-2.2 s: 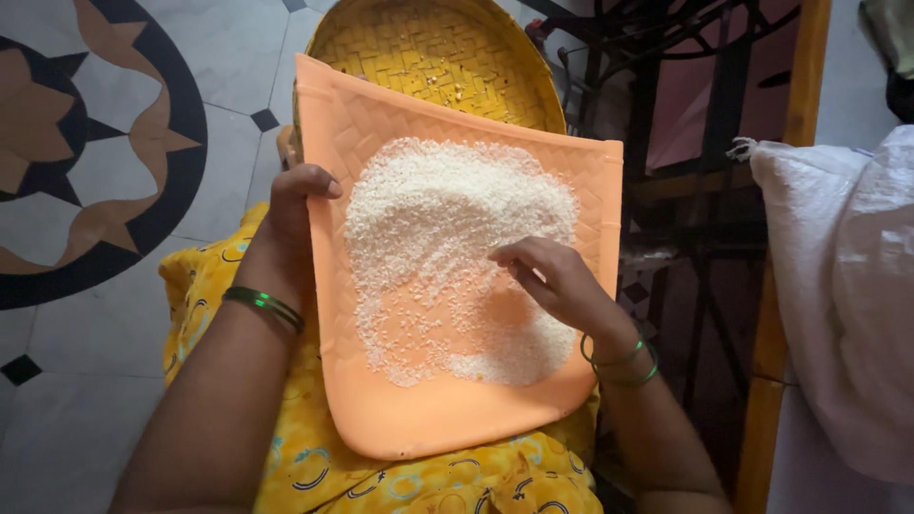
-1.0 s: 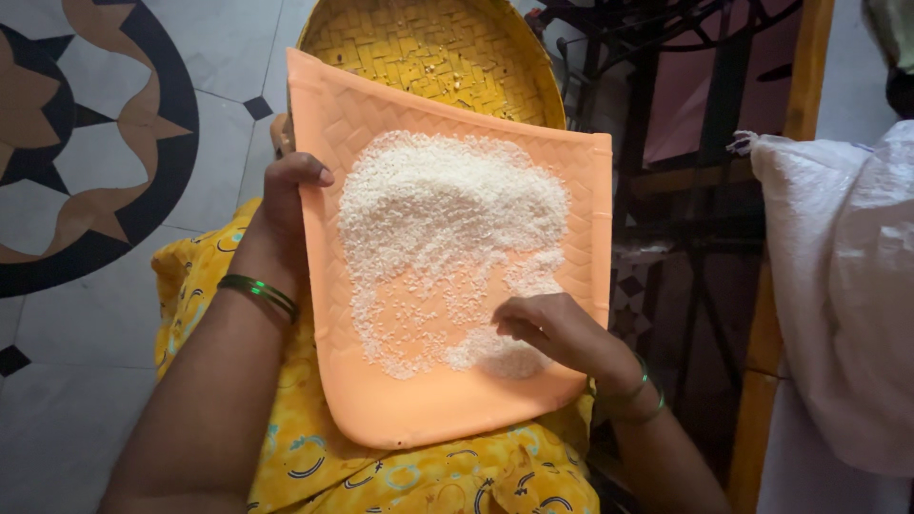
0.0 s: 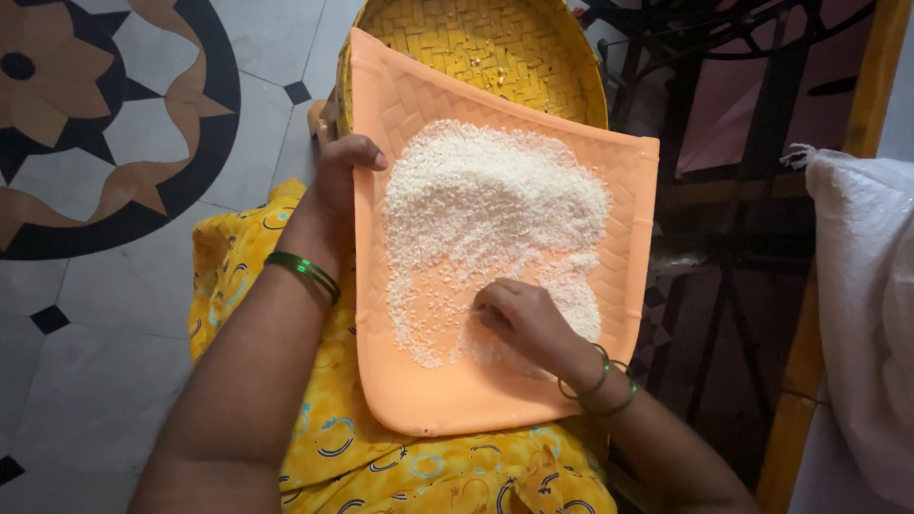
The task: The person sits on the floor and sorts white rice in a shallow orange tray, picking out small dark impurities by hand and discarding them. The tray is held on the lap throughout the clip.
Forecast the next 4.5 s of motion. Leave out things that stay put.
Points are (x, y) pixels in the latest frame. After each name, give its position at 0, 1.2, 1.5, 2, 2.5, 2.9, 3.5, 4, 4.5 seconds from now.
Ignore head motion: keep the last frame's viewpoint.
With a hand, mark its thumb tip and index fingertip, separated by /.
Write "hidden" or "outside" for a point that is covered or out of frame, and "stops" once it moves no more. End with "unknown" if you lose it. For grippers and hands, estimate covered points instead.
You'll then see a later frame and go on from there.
left hand: (374, 161)/(406, 112) (372, 161)/(413, 106) (374, 159)/(412, 120) (374, 163)/(397, 125) (371, 163)/(387, 121) (376, 157)/(392, 140) (379, 157)/(393, 128) (376, 158)/(404, 135) (379, 161)/(404, 122)
right hand: (481, 315)/(481, 307) (537, 187)/(539, 174) (461, 376)/(450, 370) (512, 294)/(506, 288) (521, 285)/(503, 265) (544, 312)/(530, 300) (523, 238)/(508, 221) (562, 306)/(548, 313) (537, 235)/(521, 224)

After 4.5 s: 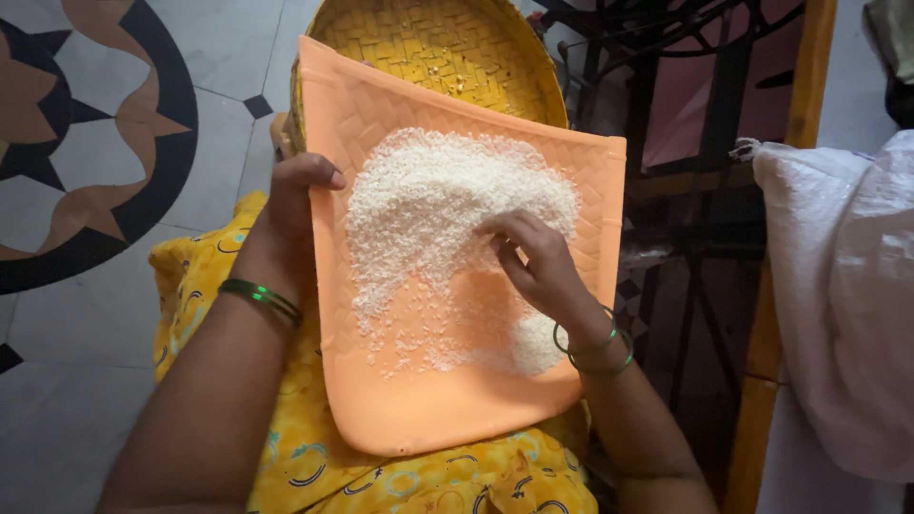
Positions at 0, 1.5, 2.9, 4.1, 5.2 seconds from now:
left hand: (331, 177)/(357, 135) (333, 168)/(343, 107) (337, 182)/(366, 132) (333, 173)/(375, 139) (339, 177)/(366, 131)
right hand: (499, 241)/(482, 232) (440, 300)/(447, 294) (572, 213)/(569, 208) (555, 361)/(529, 367) (526, 272)/(497, 274)

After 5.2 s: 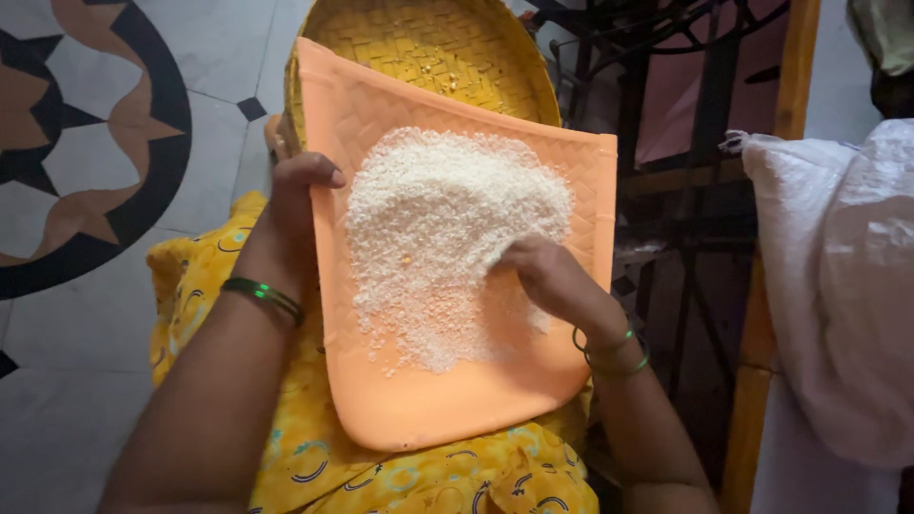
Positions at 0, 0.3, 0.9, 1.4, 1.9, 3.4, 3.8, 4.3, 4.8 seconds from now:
left hand: (330, 176)/(356, 129) (326, 179)/(346, 124) (325, 177)/(352, 151) (326, 185)/(362, 155) (326, 191)/(355, 171) (322, 185)/(348, 167) (321, 185)/(342, 172) (321, 181)/(350, 149) (323, 183)/(350, 162)
right hand: (521, 268)/(491, 270) (441, 248)/(440, 244) (419, 257)/(418, 251) (421, 261)/(421, 257) (472, 160)/(476, 145) (531, 255)/(510, 266) (461, 264)/(430, 272) (558, 274)/(548, 266) (458, 231)/(461, 222)

